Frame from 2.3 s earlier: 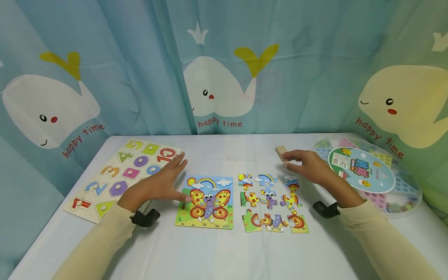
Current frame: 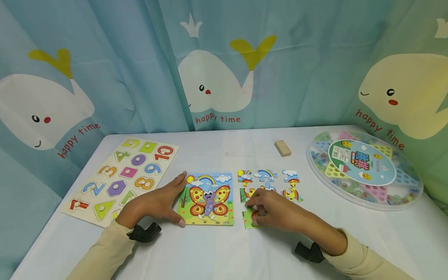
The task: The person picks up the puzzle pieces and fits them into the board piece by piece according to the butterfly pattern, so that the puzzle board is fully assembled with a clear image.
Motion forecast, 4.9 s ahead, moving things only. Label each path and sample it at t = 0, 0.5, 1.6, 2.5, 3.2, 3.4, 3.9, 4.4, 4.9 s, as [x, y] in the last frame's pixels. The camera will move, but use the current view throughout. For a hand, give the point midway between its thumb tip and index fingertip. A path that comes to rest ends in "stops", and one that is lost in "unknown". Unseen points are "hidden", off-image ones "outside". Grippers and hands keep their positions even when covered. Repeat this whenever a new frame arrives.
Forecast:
green corner puzzle piece with red wing: [250, 219] [250, 220] [239, 211] [214, 206] [197, 210] [195, 212] [193, 211] stops
right hand: [258, 214] [259, 213] [246, 205] [221, 200] [206, 202] [203, 205] [200, 202] [198, 203] [196, 204]

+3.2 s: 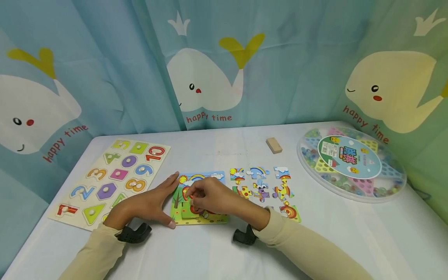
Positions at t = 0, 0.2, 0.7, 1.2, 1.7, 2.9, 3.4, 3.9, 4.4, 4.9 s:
right hand: [199, 201] [196, 204] [193, 202] [191, 203] [189, 203] [200, 191] [218, 187] [231, 189] [244, 190] [259, 191]

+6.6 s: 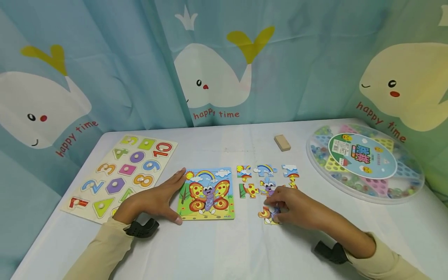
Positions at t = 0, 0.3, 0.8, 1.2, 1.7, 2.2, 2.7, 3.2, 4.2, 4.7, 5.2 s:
puzzle piece with purple butterfly body: [271, 215] [271, 216] [272, 219] [271, 220] [269, 219] [258, 210] [246, 205] [237, 203] [212, 202] [207, 205] [206, 206]
right hand: [277, 211] [277, 214] [278, 213] [276, 213] [276, 214] [265, 208] [253, 202] [242, 200] [218, 198] [210, 201] [209, 201]

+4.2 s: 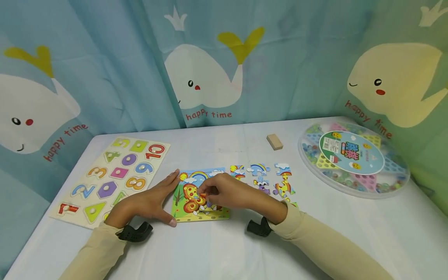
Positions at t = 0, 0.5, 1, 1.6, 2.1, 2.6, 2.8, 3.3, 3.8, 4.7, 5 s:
right hand: [212, 199] [205, 202] [203, 202] [203, 204] [204, 205] [204, 205] [203, 205] [209, 196] [223, 192] [252, 191] [262, 188]

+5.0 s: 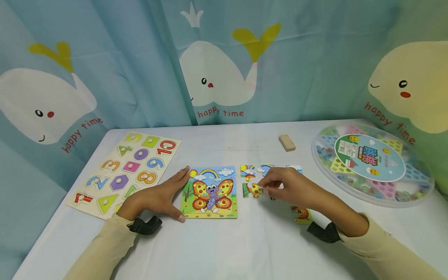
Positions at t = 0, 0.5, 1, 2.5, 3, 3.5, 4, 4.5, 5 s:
corner puzzle piece with red-orange wing: [302, 215] [302, 215] [302, 215] [300, 214] [298, 218] [297, 219] [297, 219] [294, 218] [290, 215]
right hand: [272, 190] [284, 193] [295, 199] [306, 207] [303, 211] [303, 213] [303, 214] [300, 209] [296, 207]

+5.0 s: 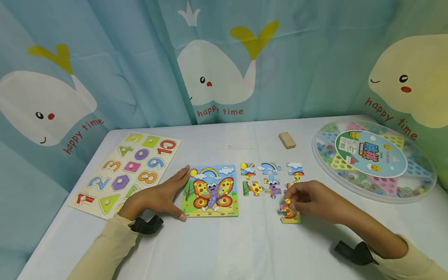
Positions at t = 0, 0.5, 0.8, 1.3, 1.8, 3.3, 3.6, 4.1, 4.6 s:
corner puzzle piece with red-orange wing: [290, 213] [277, 207] [270, 206] [255, 202] [243, 200] [225, 201] stops
right hand: [296, 205] [287, 199] [280, 199] [265, 196] [252, 193] [232, 196] stops

